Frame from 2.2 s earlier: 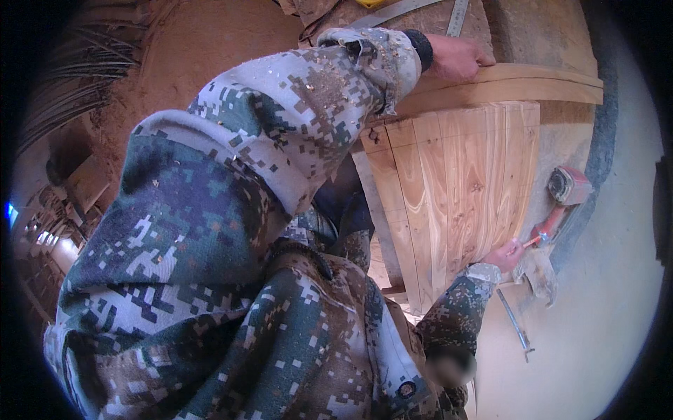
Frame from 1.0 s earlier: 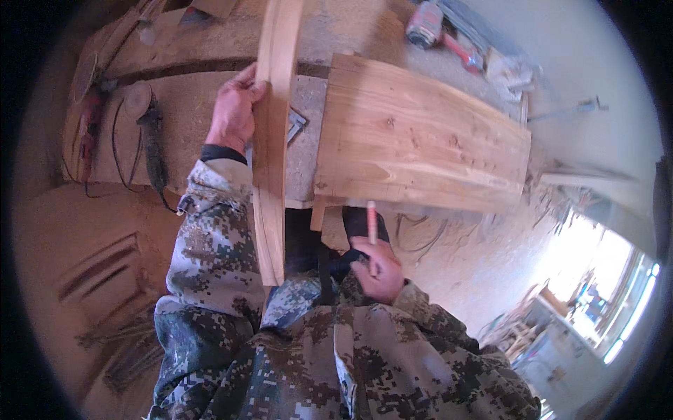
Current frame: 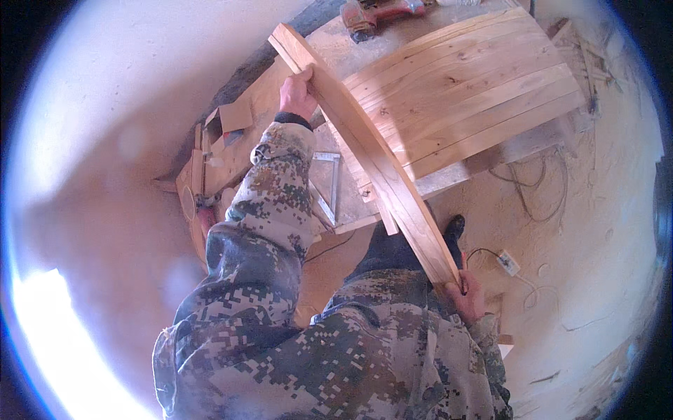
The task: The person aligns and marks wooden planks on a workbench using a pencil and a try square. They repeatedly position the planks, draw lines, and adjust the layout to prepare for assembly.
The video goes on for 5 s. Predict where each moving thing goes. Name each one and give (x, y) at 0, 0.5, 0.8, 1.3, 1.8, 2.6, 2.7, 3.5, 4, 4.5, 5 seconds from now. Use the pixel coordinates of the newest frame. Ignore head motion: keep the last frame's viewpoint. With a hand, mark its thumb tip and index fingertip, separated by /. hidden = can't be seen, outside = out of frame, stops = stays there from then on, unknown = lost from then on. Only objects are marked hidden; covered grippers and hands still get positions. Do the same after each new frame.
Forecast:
curved wooden template strip: (363, 142) (326, 164) (326, 164) (328, 165) (330, 175) (334, 175) (334, 174) (334, 161) (334, 160) (335, 160) (345, 162)
red pencil: (465, 267) (393, 284) (392, 282) (393, 284) (395, 288) (403, 287) (403, 287) (409, 292) (409, 292) (410, 294) (417, 296)
left hand: (304, 64)/(311, 61) (292, 90)/(295, 84) (294, 88)/(299, 83) (295, 89)/(300, 85) (291, 82)/(299, 79) (291, 82)/(298, 75) (292, 81)/(300, 75) (303, 84)/(306, 77) (304, 83)/(306, 75) (305, 81)/(307, 73) (303, 73)/(308, 70)
right hand: (445, 283)/(450, 274) (380, 292)/(386, 288) (378, 292)/(384, 289) (380, 294)/(386, 293) (380, 301)/(386, 294) (386, 299)/(395, 295) (388, 300)/(396, 296) (395, 305)/(401, 304) (396, 306)/(400, 303) (396, 306)/(402, 305) (402, 312)/(409, 309)

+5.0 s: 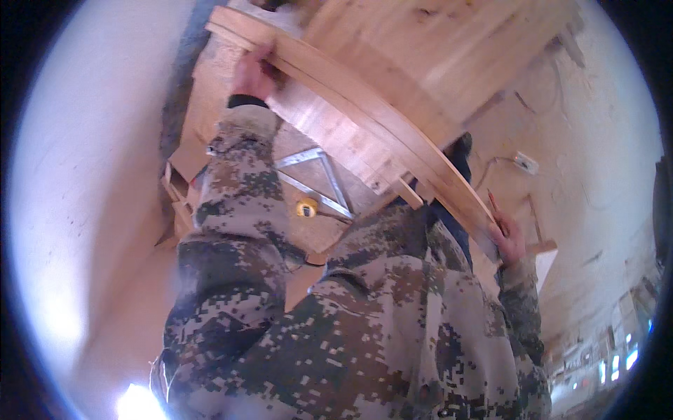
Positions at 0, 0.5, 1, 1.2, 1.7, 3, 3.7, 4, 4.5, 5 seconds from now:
curved wooden template strip: (363, 103) (368, 104) (368, 105) (368, 105) (363, 98) (363, 88) (377, 106) (381, 103) (352, 91) (353, 87)
red pencil: (493, 205) (500, 205) (499, 204) (499, 204) (537, 197) (371, 57) (389, 76) (480, 160) (494, 174) (498, 175)
left hand: (267, 44)/(270, 40) (263, 36)/(266, 31) (263, 35)/(265, 29) (263, 35)/(265, 29) (269, 37)/(273, 34) (392, 115)/(335, 66) (387, 113)/(335, 64) (387, 110)/(331, 60) (285, 49)/(265, 48) (274, 35)/(271, 32)
right hand: (488, 227)/(490, 222) (493, 228)/(495, 222) (492, 226)/(495, 220) (493, 227)/(495, 220) (524, 221)/(525, 208) (375, 57)/(367, 55) (406, 87)/(393, 80) (496, 176)/(483, 160) (478, 198)/(479, 188) (482, 196)/(484, 191)

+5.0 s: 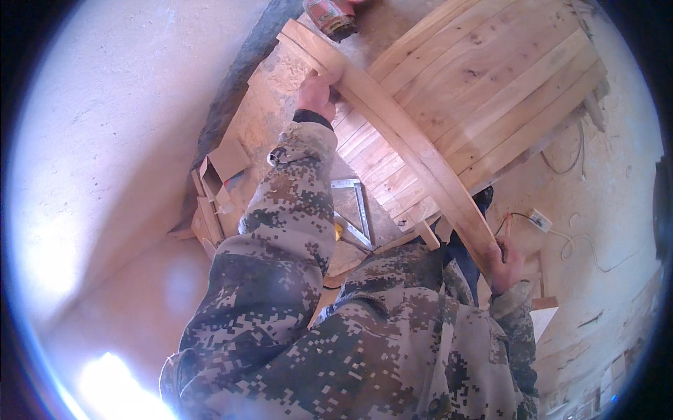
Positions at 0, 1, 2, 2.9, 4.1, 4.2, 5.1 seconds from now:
curved wooden template strip: (397, 132) (405, 124) (403, 124) (410, 125) (417, 139) (417, 139) (406, 123)
left hand: (336, 67)/(332, 63) (348, 67)/(341, 61) (350, 70)/(346, 64) (352, 71)/(345, 66) (344, 66)/(342, 62) (344, 65)/(343, 62) (351, 68)/(346, 63)

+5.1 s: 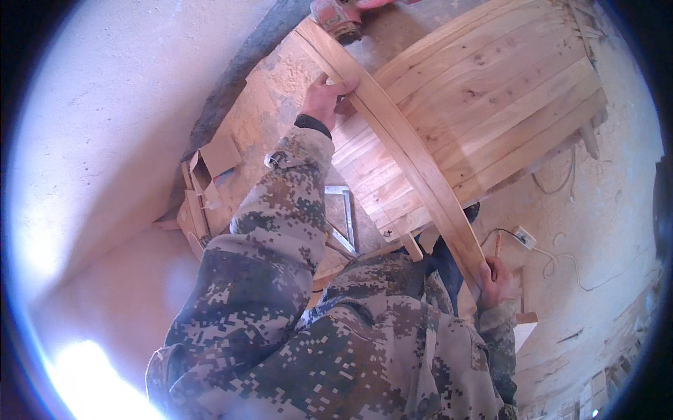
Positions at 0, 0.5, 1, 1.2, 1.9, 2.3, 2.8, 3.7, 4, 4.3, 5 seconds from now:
curved wooden template strip: (400, 136) (393, 135) (409, 160) (409, 160) (410, 160) (410, 159) (410, 159) (416, 174) stops
red pencil: (497, 247) (498, 248) (502, 271) (503, 270) (503, 271) (502, 273) (502, 273) (503, 273) (505, 274) (507, 272) (508, 269)
left hand: (352, 78)/(348, 71) (341, 77)/(338, 67) (331, 70)/(331, 63) (336, 68)/(335, 63) (340, 69)/(339, 64) (345, 72)/(341, 63) (345, 70)/(337, 62) (334, 66)/(336, 64) stops
right hand: (482, 264)/(484, 262) (481, 268)/(485, 265) (489, 287)/(489, 284) (489, 287)/(490, 285) (489, 289)/(488, 289) (488, 291)/(489, 289) (487, 290)/(488, 289) (488, 293)/(487, 292) (490, 292)/(490, 290) (491, 290)/(493, 287) (492, 289)/(493, 285)

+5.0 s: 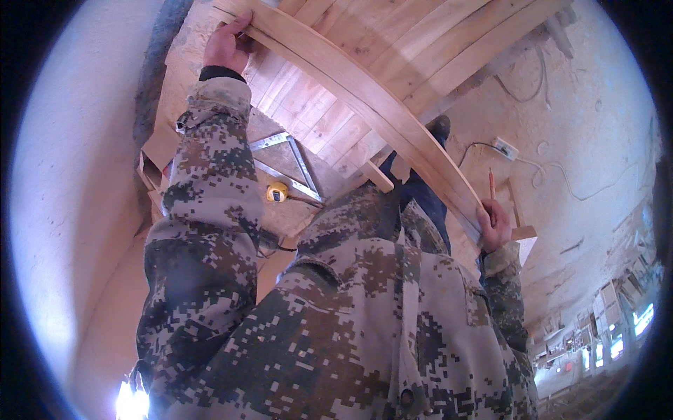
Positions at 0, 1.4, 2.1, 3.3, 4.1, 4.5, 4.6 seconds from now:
curved wooden template strip: (361, 97) (352, 80) (348, 78) (352, 73) (354, 91) (359, 102) (359, 101)
red pencil: (492, 186) (492, 185) (491, 183) (490, 180) (484, 194) (479, 187) (477, 184)
left hand: (241, 15)/(245, 12) (253, 15)/(246, 10) (259, 12)/(251, 8) (270, 9)/(234, 17) (341, 91)/(298, 60) (333, 86)/(290, 51) (332, 86)/(289, 48)
right hand: (479, 210)/(479, 205) (480, 207)/(480, 205) (482, 204)/(480, 202) (480, 202)/(480, 199) (473, 213)/(473, 211) (466, 205)/(465, 201) (464, 204)/(463, 199)

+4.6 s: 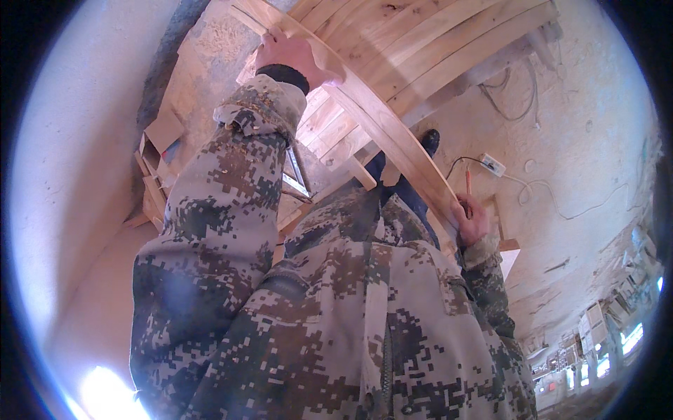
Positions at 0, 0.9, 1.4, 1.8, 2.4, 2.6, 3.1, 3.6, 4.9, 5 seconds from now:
curved wooden template strip: (357, 94) (358, 95) (359, 95) (359, 94) (356, 92) (356, 89) (354, 89) (356, 89) (351, 75) (351, 73)
red pencil: (468, 186) (467, 183) (468, 181) (467, 179) (468, 146) (420, 121) (463, 142) (458, 155) (484, 135) (466, 103)
left hand: (333, 77)/(296, 38) (335, 76)/(299, 35) (335, 73)/(299, 35) (335, 73)/(301, 36) (339, 73)/(305, 39) (341, 75)/(307, 43) (341, 72)/(304, 41) (336, 71)/(303, 30) (349, 74)/(312, 50) (349, 73)/(311, 48)
right hand: (454, 203)/(454, 200) (453, 202)/(454, 199) (454, 200)/(454, 199) (453, 200)/(455, 198) (455, 180)/(457, 160) (425, 154)/(425, 118) (446, 161)/(448, 151) (440, 176)/(443, 173) (467, 160)/(466, 145) (460, 141)/(458, 119)

